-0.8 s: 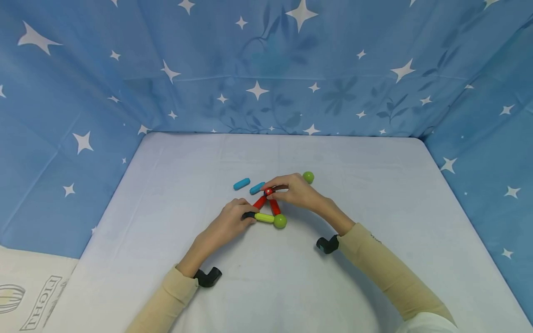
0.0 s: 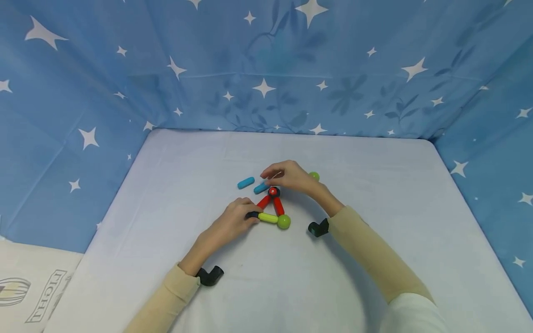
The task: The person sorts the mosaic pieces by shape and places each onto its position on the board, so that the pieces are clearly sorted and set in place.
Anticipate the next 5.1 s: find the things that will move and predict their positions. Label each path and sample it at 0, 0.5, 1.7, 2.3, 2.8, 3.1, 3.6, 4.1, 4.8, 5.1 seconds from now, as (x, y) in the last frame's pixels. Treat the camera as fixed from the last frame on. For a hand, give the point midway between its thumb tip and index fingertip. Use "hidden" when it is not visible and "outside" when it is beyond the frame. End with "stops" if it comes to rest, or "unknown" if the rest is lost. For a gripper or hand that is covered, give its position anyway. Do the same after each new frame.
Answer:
red magnetic stick: (273, 191) (273, 191) (267, 188) (266, 190) (262, 191) (262, 191) (260, 192) (251, 191) stops
light blue magnetic stick: (261, 188) (260, 188) (285, 179) (285, 190) (282, 191) (281, 192) (279, 191) (273, 191) stops
magnetic stick-and-ball triangle: (271, 210) (270, 210) (270, 205) (271, 206) (270, 205) (270, 205) (269, 205) (261, 204) stops
right hand: (268, 182) (263, 188) (288, 182) (289, 191) (286, 192) (284, 193) (283, 192) (278, 186) (272, 181) (271, 180)

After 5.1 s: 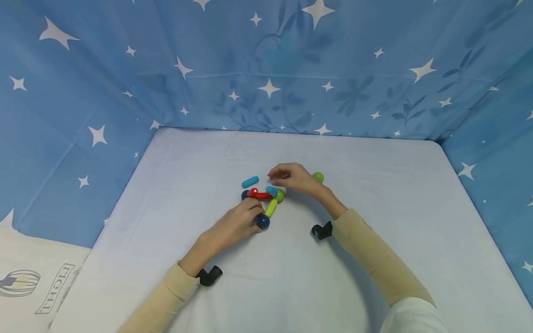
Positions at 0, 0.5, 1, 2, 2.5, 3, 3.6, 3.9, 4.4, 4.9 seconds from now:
light blue magnetic stick: (250, 182) (250, 182) (250, 182) (250, 182) (254, 181) (245, 180) (253, 194) (261, 203) (264, 206) (265, 205)
left hand: (266, 223) (265, 223) (268, 221) (250, 179) (258, 180) (249, 183) (256, 193) (264, 201) (268, 205) (268, 205)
right hand: (275, 180) (272, 181) (282, 186) (284, 194) stops

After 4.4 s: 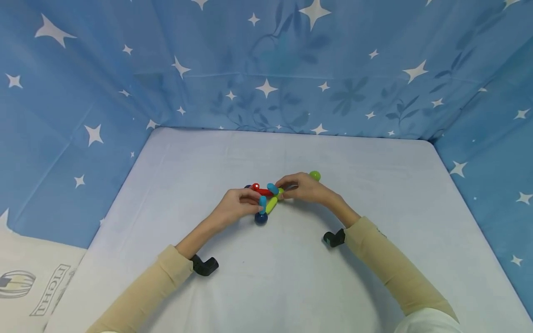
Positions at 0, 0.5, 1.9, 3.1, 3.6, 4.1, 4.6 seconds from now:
green magnetic ball: (315, 176) (315, 176) (313, 177) (296, 176) (274, 178) (263, 184) (263, 187)
right hand: (281, 193) (281, 193) (316, 173) (300, 177) (277, 177) (263, 185) (264, 188)

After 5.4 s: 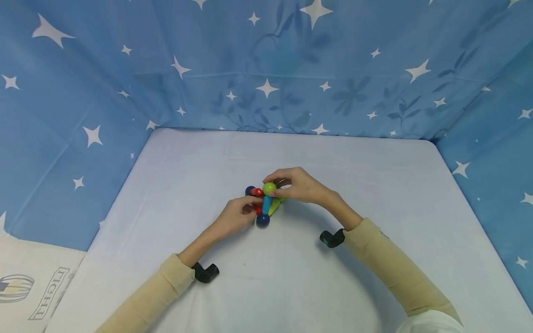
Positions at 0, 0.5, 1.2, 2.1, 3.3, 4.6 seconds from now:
left hand: (263, 209) (264, 213) (262, 216) (270, 218) (267, 187) (266, 191)

